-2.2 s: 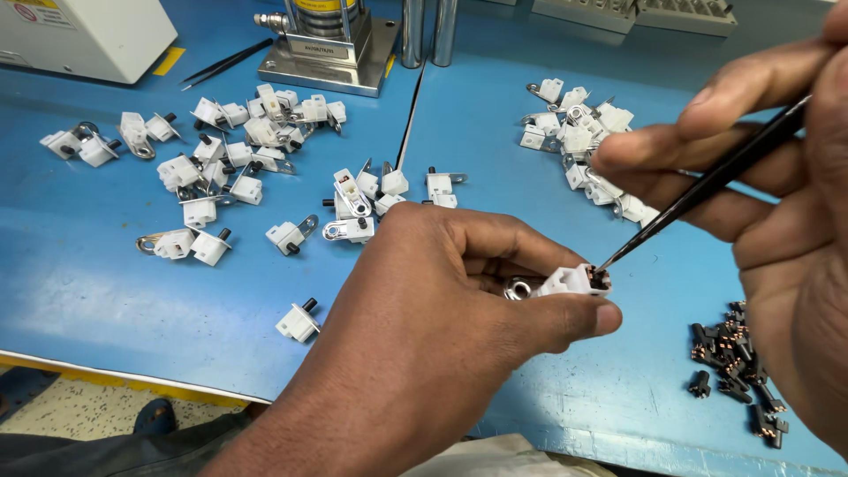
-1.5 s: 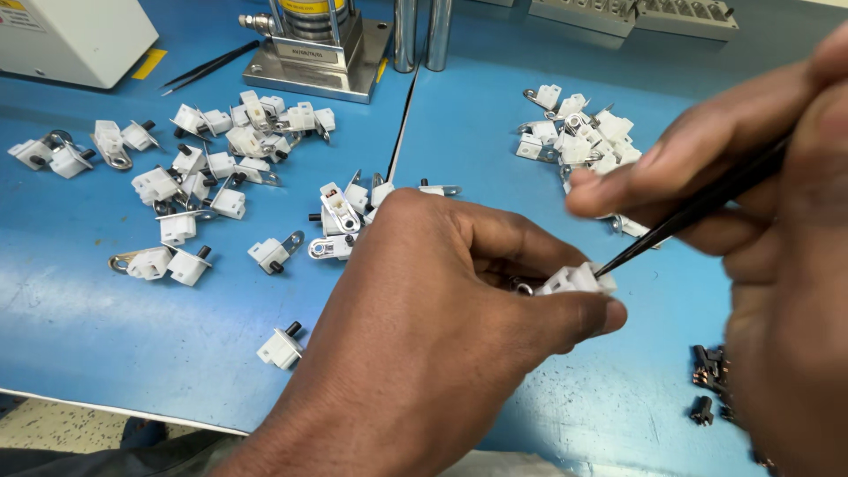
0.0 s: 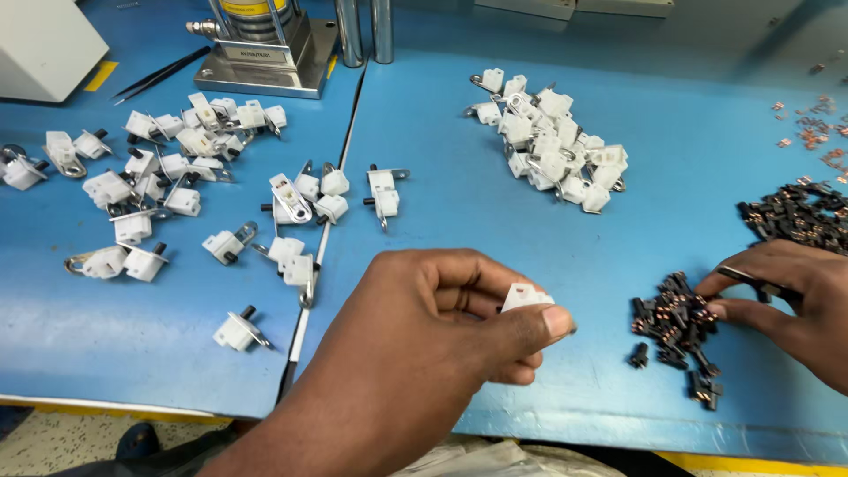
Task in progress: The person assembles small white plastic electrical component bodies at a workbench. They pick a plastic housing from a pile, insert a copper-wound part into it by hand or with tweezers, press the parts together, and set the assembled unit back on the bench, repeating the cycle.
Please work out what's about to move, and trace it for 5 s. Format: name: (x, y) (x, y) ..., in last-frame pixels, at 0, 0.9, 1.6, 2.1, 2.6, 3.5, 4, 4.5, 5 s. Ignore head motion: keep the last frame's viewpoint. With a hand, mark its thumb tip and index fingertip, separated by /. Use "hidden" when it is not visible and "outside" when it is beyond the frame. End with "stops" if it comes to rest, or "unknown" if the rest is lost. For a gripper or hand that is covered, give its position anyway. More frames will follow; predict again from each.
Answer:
black metal tweezers: (758, 284) (578, 321) (684, 234) (640, 202) (551, 223) (565, 204) (731, 244) (698, 258) (639, 284)
white plastic housing with metal tab: (527, 301) (429, 277) (520, 277) (504, 286) (531, 253) (257, 225) stops
white plastic housing with metal tab: hidden hidden hidden hidden hidden (454, 156) (522, 292) (521, 299) (475, 276)
black plunger with copper contact: hidden (502, 259) (516, 269) (532, 280) hidden hidden hidden hidden hidden
black plunger with copper contact: hidden hidden hidden hidden hidden hidden hidden (700, 192) (534, 271)
left hand: (557, 312)/(539, 332) (482, 288)/(477, 276) (559, 304)/(533, 292) (551, 321)/(537, 312) (569, 286)/(551, 247) (485, 174)/(468, 160) (559, 309)/(537, 296) (559, 322)/(546, 308) (526, 306)/(516, 295)
right hand: (713, 315)/(715, 300) (575, 246)/(559, 263) (608, 277)/(620, 260) (718, 60)/(677, 48) (606, 20)/(559, 18) (536, 167)/(528, 187) (686, 281)/(712, 281) (683, 203)/(680, 218) (576, 265)/(579, 246)

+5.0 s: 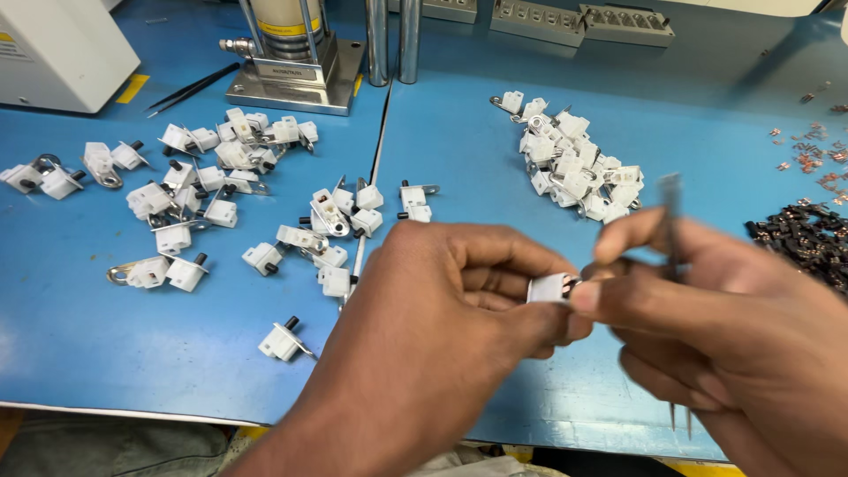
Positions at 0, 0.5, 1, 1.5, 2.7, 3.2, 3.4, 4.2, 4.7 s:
black metal tweezers: (676, 298) (726, 174) (644, 187) (675, 218) (786, 390) (780, 235) (704, 204) (702, 205) (616, 167)
white plastic housing with metal tab: (550, 289) (635, 271) (534, 258) hidden (349, 246) stops
white plastic housing with metal tab: hidden hidden hidden (633, 232) (610, 361) (587, 263) (562, 240) (591, 280) (362, 217)
black plunger with copper contact: (571, 285) (638, 268) hidden hidden hidden hidden hidden hidden hidden
black plunger with copper contact: hidden hidden hidden hidden (718, 398) (636, 216) (602, 216) hidden hidden
left hand: (588, 317)/(566, 307) (674, 300)/(646, 293) (566, 285)/(569, 268) (403, 252)/(395, 227) (657, 391)/(621, 384) (612, 287)/(583, 284) (593, 256)/(579, 246) (629, 314)/(593, 279) (376, 238)/(357, 239)
right hand: (617, 279)/(612, 261) (802, 158)/(751, 157) (609, 188)/(562, 198) (635, 243)/(658, 230) (711, 410)/(740, 399) (651, 223)/(641, 224) (619, 253)/(618, 252) (737, 104)/(699, 97) (583, 197)/(611, 186)

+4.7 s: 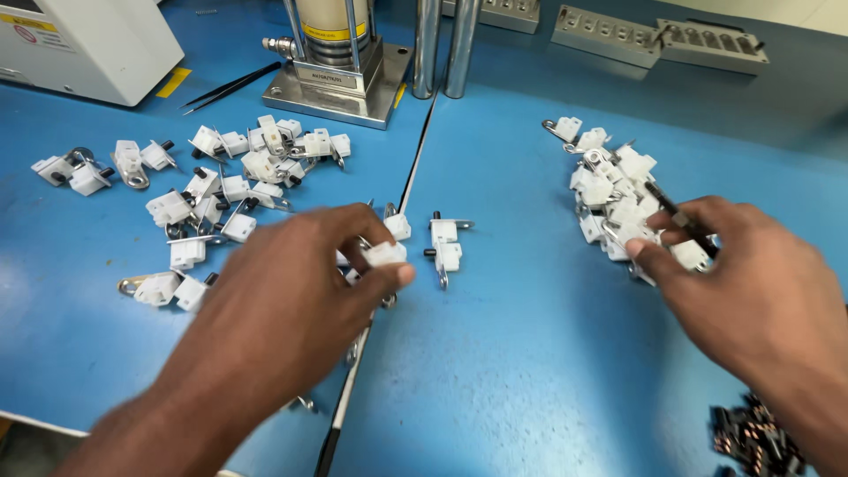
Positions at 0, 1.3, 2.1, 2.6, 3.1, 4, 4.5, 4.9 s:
black metal tweezers: (684, 221) outside (727, 305) outside (770, 268) outside outside (715, 387)
white plastic housing with metal tab: (384, 254) (389, 227) stops
white plastic housing with metal tab: hidden (692, 460) (558, 447) outside (438, 334) (324, 263) stops
white plastic housing with metal tab: hidden hidden hidden hidden hidden (580, 392) (688, 457) (567, 471)
black plunger with copper contact: hidden hidden (600, 412) (753, 450) hidden hidden hidden hidden
black plunger with copper contact: hidden hidden hidden hidden hidden hidden (687, 380) (571, 427)
left hand: (396, 283)/(376, 277) (709, 463)/(653, 421) (592, 471)/(573, 420) outside/(695, 459) (470, 347)/(440, 333) (624, 424)/(587, 408) (721, 467)/(663, 448) outside/(579, 446)
right hand: (639, 251)/(674, 241) (825, 418)/(819, 403) (707, 340)/(667, 328) outside (714, 297)/(721, 272) outside/(704, 452) (775, 376)/(735, 380) (738, 383)/(696, 358)

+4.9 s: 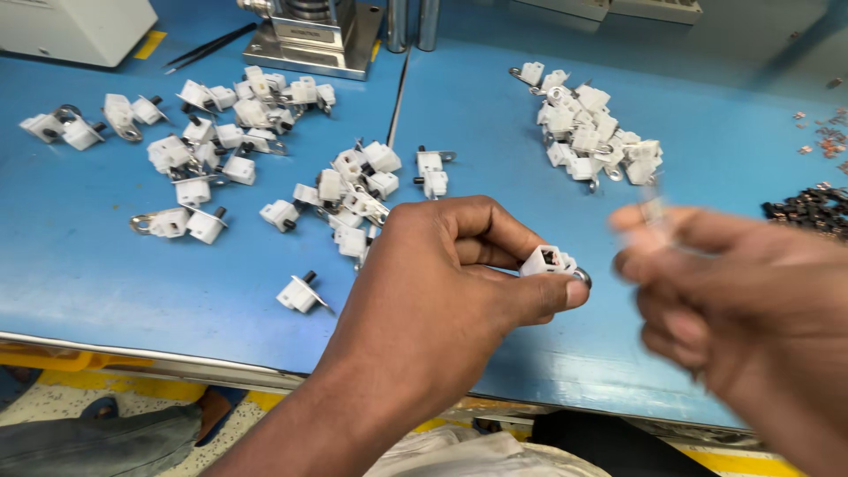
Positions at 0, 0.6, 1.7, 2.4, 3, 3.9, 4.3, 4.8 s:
black metal tweezers: (660, 238) (714, 153) (610, 190) (776, 363) (693, 267) (737, 155) (671, 128) (686, 153)
white plastic housing with metal tab: (549, 264) (616, 242) (464, 182) (394, 177) stops
white plastic housing with metal tab: hidden hidden hidden (566, 304) (571, 283) (575, 270) (544, 233) (417, 174)
black plunger with copper contact: (550, 257) (625, 238) hidden hidden hidden hidden hidden hidden
black plunger with copper contact: hidden hidden hidden hidden (599, 303) (574, 268) (556, 237) hidden
left hand: (587, 283)/(558, 274) (650, 285)/(604, 280) (482, 202)/(473, 205) (621, 332)/(571, 335) (575, 316)/(591, 287) (604, 318)/(575, 297) (578, 276)/(558, 270) (462, 186)/(454, 192)
right hand: (675, 226)/(646, 223) (774, 9)/(711, 15) (597, 207)/(624, 218) (702, 365)/(739, 358) (619, 336)/(647, 301) (744, 116)/(707, 109) (692, 116)/(679, 99) (642, 172)/(650, 177)

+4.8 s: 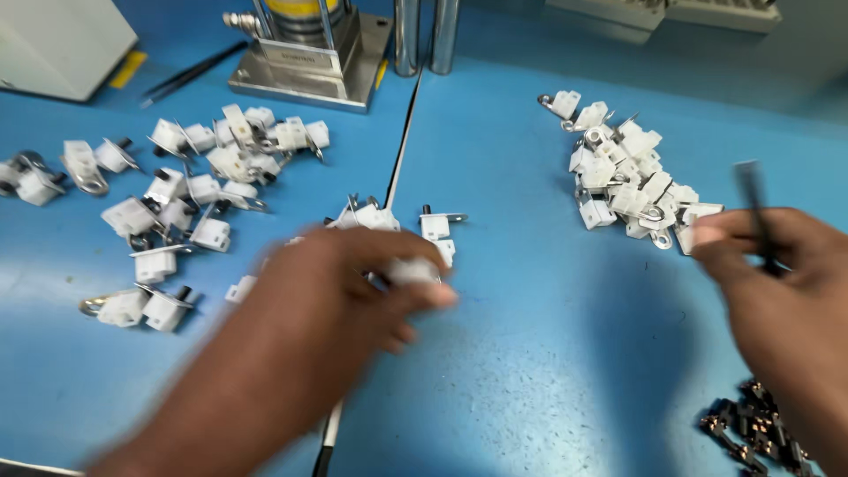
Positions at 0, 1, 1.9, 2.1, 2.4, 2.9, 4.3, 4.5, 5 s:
black metal tweezers: (759, 225) (777, 415) outside outside outside (772, 248) (737, 199) (661, 211) (686, 367)
white plastic housing with metal tab: (413, 272) (308, 182) stops
white plastic housing with metal tab: hidden (569, 426) (612, 422) (590, 383) (606, 314) (593, 336) (439, 294) (377, 256) (351, 296)
white plastic housing with metal tab: hidden hidden hidden hidden hidden hidden hidden (641, 230) (581, 373)
black plunger with copper contact: hidden hidden (713, 314) (630, 310) (644, 254) (613, 321) hidden hidden hidden
left hand: (468, 296)/(459, 287) (610, 456)/(580, 451) outside/(604, 429) (649, 416)/(609, 385) (636, 346)/(609, 319) (641, 371)/(612, 346) (463, 318)/(417, 308) (386, 276)/(349, 246) (622, 421)/(608, 384)
right hand: (698, 242)/(707, 245) (737, 444)/(740, 410) (783, 334)/(733, 325) (690, 347)/(661, 318) (685, 303)/(692, 299) (668, 274)/(654, 275) (684, 230)/(665, 220) (643, 256)/(667, 215) (605, 384)/(593, 384)

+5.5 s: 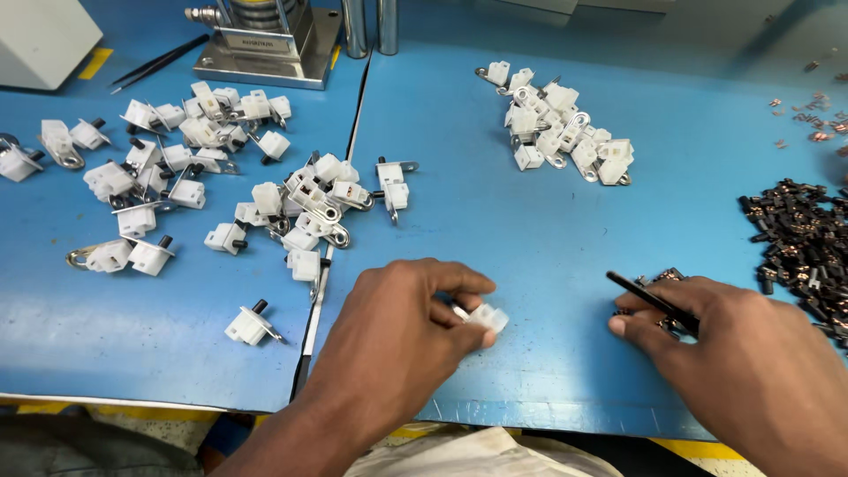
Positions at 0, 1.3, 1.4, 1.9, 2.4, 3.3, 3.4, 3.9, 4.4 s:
black metal tweezers: (656, 303) (689, 172) (681, 163) (640, 130) (577, 206) (668, 216) (622, 224) (544, 242) (654, 152)
white plastic housing with metal tab: (485, 318) (533, 284) (539, 277) (382, 220) (330, 161) stops
white plastic housing with metal tab: hidden hidden hidden hidden (510, 226) (526, 295) (505, 299) (466, 305) (528, 282)
black plunger with copper contact: hidden hidden hidden hidden hidden (576, 272) (540, 283) (544, 281) (551, 277)
left hand: (492, 342)/(489, 299) (547, 320)/(532, 293) (564, 311)/(546, 293) (408, 233)/(403, 232) (441, 207)/(430, 201) (545, 325)/(531, 301) (528, 326)/(518, 289) (487, 327)/(488, 304) (548, 318)/(532, 310)
right hand: (629, 337)/(648, 329) (740, 136)/(709, 122) (720, 145)/(681, 137) (608, 136)/(605, 137) (520, 227)/(545, 212) (611, 265)/(623, 268) (577, 279)/(596, 289) (530, 270)/(542, 289) (683, 96)/(634, 104)

